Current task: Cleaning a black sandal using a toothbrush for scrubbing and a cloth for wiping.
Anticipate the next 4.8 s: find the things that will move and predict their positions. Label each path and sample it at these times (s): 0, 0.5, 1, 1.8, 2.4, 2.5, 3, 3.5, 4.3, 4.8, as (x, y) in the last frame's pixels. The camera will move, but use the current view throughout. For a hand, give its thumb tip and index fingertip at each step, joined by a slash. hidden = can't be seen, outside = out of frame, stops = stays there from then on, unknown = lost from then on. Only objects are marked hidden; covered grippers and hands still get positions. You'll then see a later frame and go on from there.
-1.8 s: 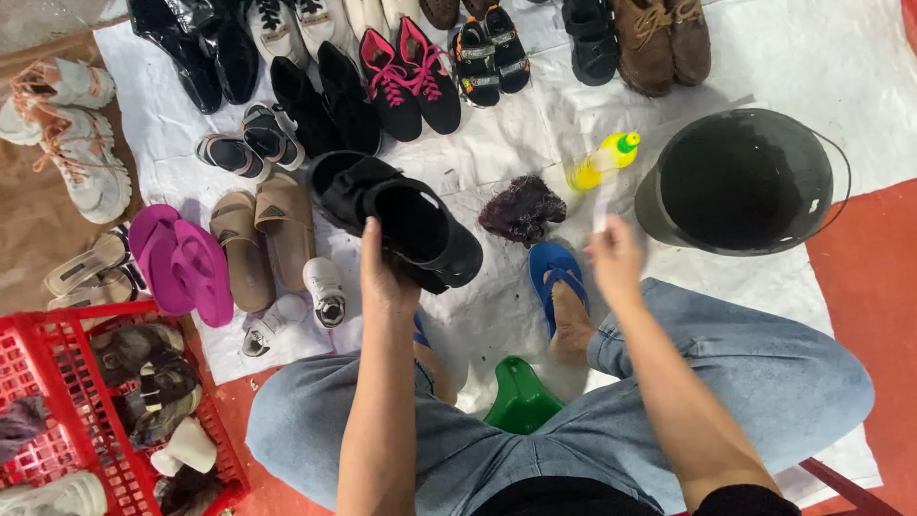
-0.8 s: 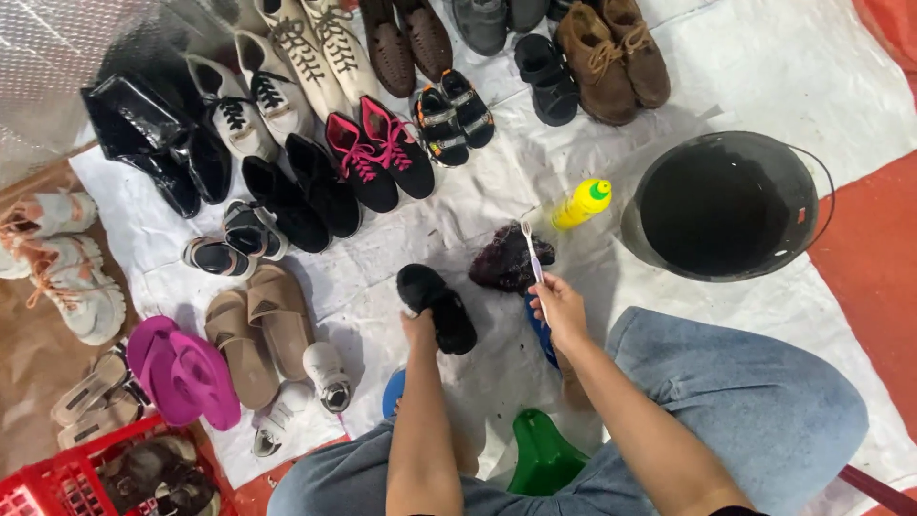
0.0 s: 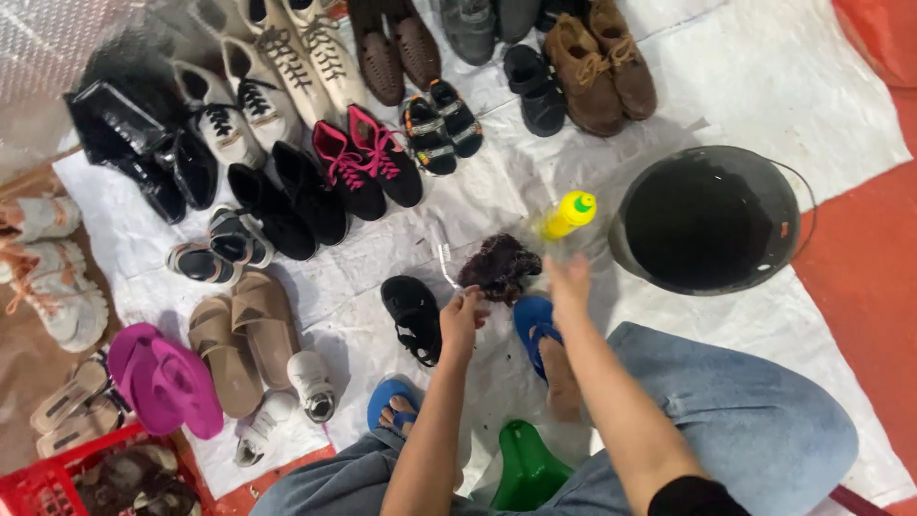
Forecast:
black strappy sandal: (413, 318) (413, 318) (413, 318) (413, 318) (413, 318) (413, 318) (413, 318) (413, 318) (411, 307) (414, 295)
white and purple toothbrush: (454, 282) (453, 278) (424, 273) (435, 275) (441, 273) (440, 274) (439, 280) (439, 284) (475, 299) (475, 279)
yellow soap bottle with green cap: (569, 215) (563, 209) (489, 230) (481, 264) (471, 250) (485, 234) (531, 217) (521, 230) stops
left hand: (473, 295)/(477, 288) (476, 293)/(463, 284) (435, 277)/(452, 276) (446, 286)/(450, 281) (453, 287)/(453, 274) (452, 286)/(454, 275) (452, 291)/(456, 283) (450, 291)/(455, 280) (448, 336)/(420, 325) (423, 304)/(403, 303)
right hand: (548, 254)/(579, 256) (546, 218)/(588, 202) (497, 240)/(509, 198) (512, 252)/(497, 208) (505, 240)/(518, 193) (514, 229)/(534, 192) (542, 221)/(578, 201) (522, 268)/(538, 266) (496, 305)/(491, 316) (497, 285)/(490, 295)

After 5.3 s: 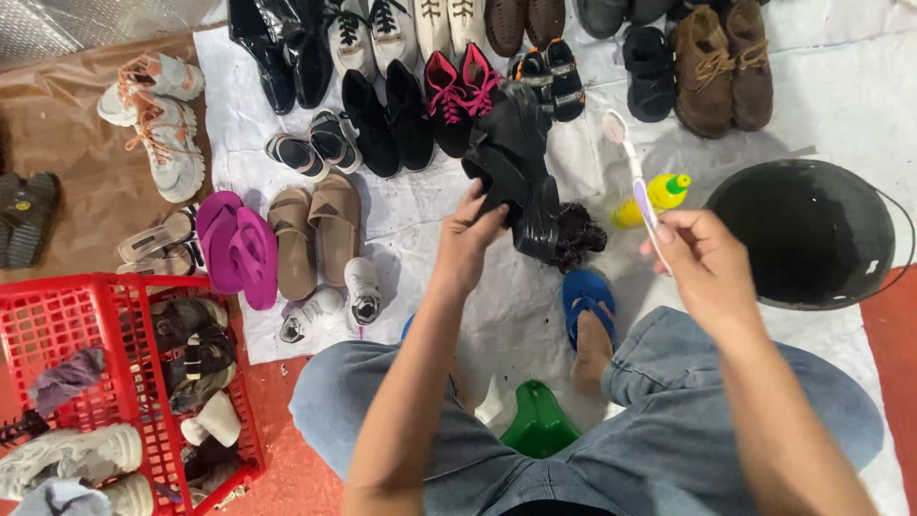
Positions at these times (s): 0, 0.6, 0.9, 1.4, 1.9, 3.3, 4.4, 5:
black strappy sandal: (516, 169) (484, 183) (499, 207) (450, 165) (487, 181) (488, 187) (440, 154) (496, 175)
white and purple toothbrush: (639, 189) (559, 195) (557, 150) (522, 187) (544, 179) (556, 174) (533, 200) (585, 139)
left hand: (500, 211)/(504, 196) (472, 216)/(470, 195) (479, 236)/(477, 217) (444, 194)/(440, 181) (482, 205)/(480, 186) (477, 204)/(475, 188) (435, 184)/(438, 167) (474, 207)/(479, 176)
right hand: (659, 237)/(655, 230) (594, 225)/(580, 205) (583, 179)/(569, 158) (561, 213)/(542, 192) (586, 207)/(569, 188) (595, 202)/(574, 185) (578, 230)/(555, 203) (613, 182)/(601, 151)

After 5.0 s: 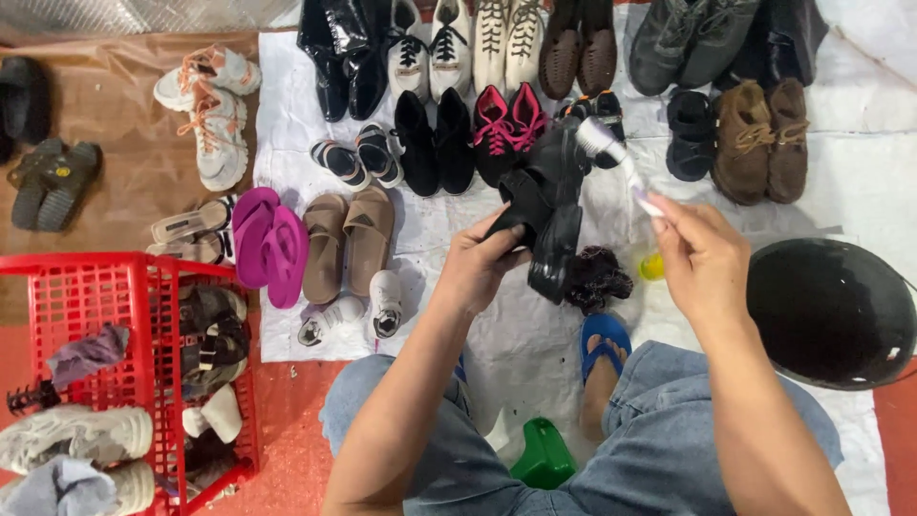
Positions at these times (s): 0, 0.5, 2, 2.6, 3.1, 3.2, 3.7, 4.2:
black strappy sandal: (546, 205) (524, 179) (525, 190) (507, 168) (490, 167) (492, 164) (503, 175) (517, 173)
white and purple toothbrush: (635, 181) (576, 198) (586, 203) (575, 220) (580, 209) (573, 226) (583, 201) (630, 196)
left hand: (516, 233)/(523, 203) (487, 201)/(487, 194) (483, 225)/(482, 215) (476, 200)/(479, 187) (464, 207)/(456, 193) (463, 209)/(456, 193) (473, 207)/(472, 190) (511, 216)/(520, 207)
right hand: (658, 226)/(650, 194) (599, 248)/(593, 215) (613, 250)/(603, 221) (589, 270)/(587, 235) (599, 258)/(594, 226) (594, 273)/(589, 238) (593, 253)/(596, 222) (594, 251)/(609, 236)

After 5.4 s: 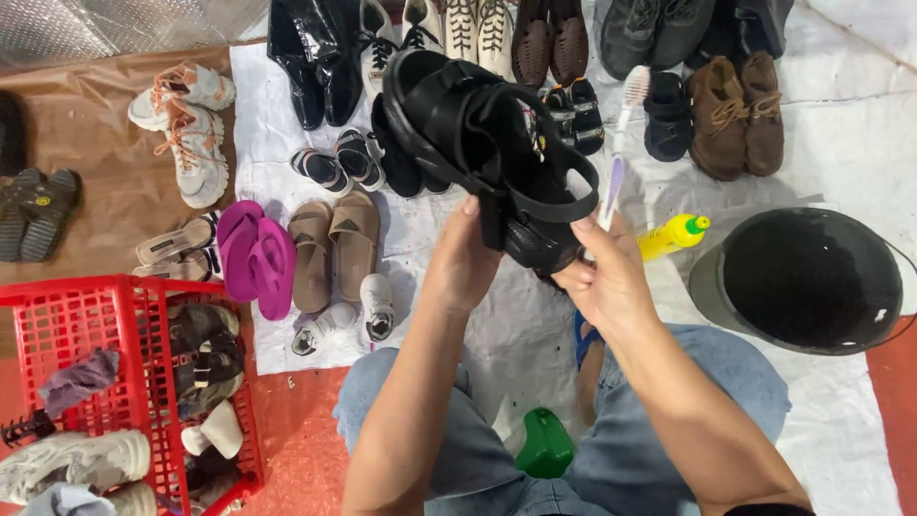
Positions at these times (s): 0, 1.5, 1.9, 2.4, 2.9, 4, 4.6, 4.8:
black strappy sandal: (491, 155) (509, 184) (502, 190) (521, 196) (437, 161) (407, 156) (437, 158) (442, 154)
white and purple toothbrush: (618, 165) (575, 171) (548, 195) (554, 189) (559, 204) (521, 219) (497, 235) (515, 221)
left hand: (471, 203)/(497, 184) (496, 214)/(468, 186) (490, 212)/(466, 192) (503, 220)/(482, 195) (420, 187)/(439, 183) (383, 191)/(410, 186) (413, 196)/(433, 181) (421, 196)/(440, 182)
right hand: (574, 211)/(576, 215) (604, 208)/(595, 180) (578, 235)/(558, 204) (582, 225)/(565, 197) (593, 233)/(580, 211) (558, 254)/(536, 232) (545, 257)/(529, 240) (550, 256)/(536, 239)

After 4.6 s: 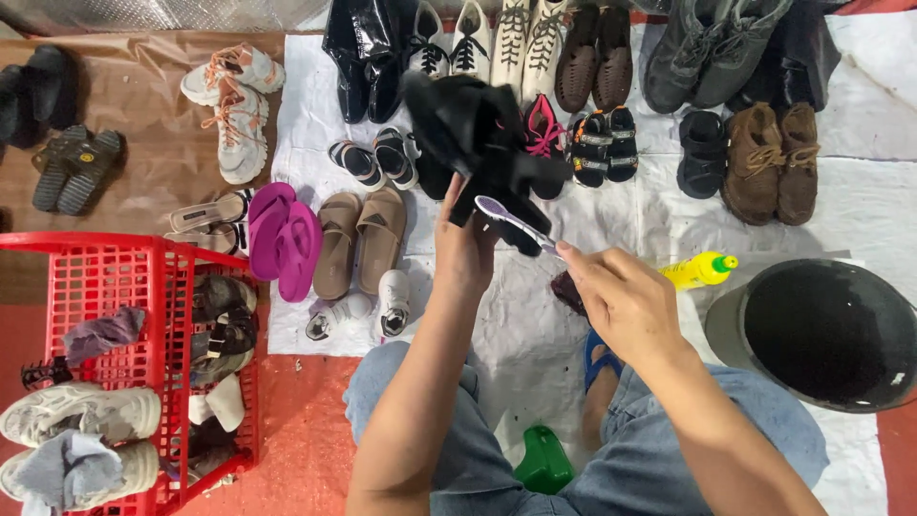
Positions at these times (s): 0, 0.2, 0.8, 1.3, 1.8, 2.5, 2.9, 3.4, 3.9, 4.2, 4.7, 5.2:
black strappy sandal: (480, 155) (485, 152) (552, 185) (469, 162) (515, 168) (468, 162) (459, 163) (560, 201) (535, 187) (439, 163) (419, 186) (412, 188)
white and purple toothbrush: (536, 235) (555, 223) (583, 212) (559, 245) (566, 217) (536, 254) (636, 223) (600, 196) (581, 216) (595, 216) (541, 286) (547, 314)
left hand: (451, 189)/(473, 178) (459, 190)/(478, 179) (533, 224)/(532, 197) (427, 185)/(464, 182) (484, 191)/(508, 176) (431, 185)/(473, 171) (423, 185)/(477, 152) (532, 227)/(537, 204) (505, 208)/(508, 183) (419, 187)/(435, 177) (387, 188)/(420, 180) (376, 195)/(412, 185)
right hand: (580, 263)/(567, 244) (586, 262)/(575, 243) (608, 247)/(606, 247) (589, 269)/(592, 263) (581, 243)/(592, 240) (570, 284)/(570, 266) (674, 260)/(664, 242) (615, 223)/(621, 218) (621, 251)/(612, 241) (640, 246)/(627, 239) (543, 301)/(543, 302) (544, 331)/(547, 325)

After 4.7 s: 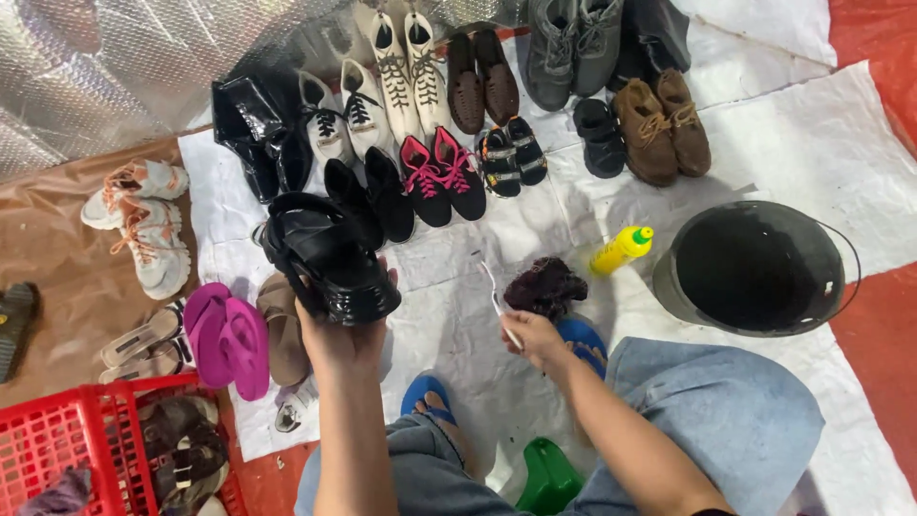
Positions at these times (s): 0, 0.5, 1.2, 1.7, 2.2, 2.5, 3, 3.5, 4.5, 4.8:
black strappy sandal: (328, 259) (322, 264) (358, 263) (368, 262) (382, 268) (391, 258) (461, 221) (530, 249) (508, 248) (511, 245)
white and purple toothbrush: (497, 302) (516, 323) (486, 300) (502, 309) (502, 309) (502, 309) (502, 309) hidden hidden hidden
dark patterned cloth: (546, 288) (546, 288) (546, 288) (552, 277) (539, 279) (541, 236) (593, 148) (539, 157) (554, 192) (586, 159)
left hand: (295, 273)/(328, 253) (286, 283)/(321, 261) (329, 264)/(361, 242) (344, 268)/(377, 243) (347, 286)/(375, 271) (366, 282)/(392, 274) (474, 266)/(416, 221) (528, 287)/(494, 233) (492, 288)/(474, 237) (493, 291)/(483, 238)
right hand: (501, 319)/(502, 319) (516, 343)/(517, 335) (495, 319)/(493, 317) (509, 299)/(513, 288) (554, 269)/(560, 272) (564, 203)/(571, 212) (657, 118)/(658, 133) (543, 187)/(559, 173) (533, 200)/(551, 171) (596, 144)/(610, 114)

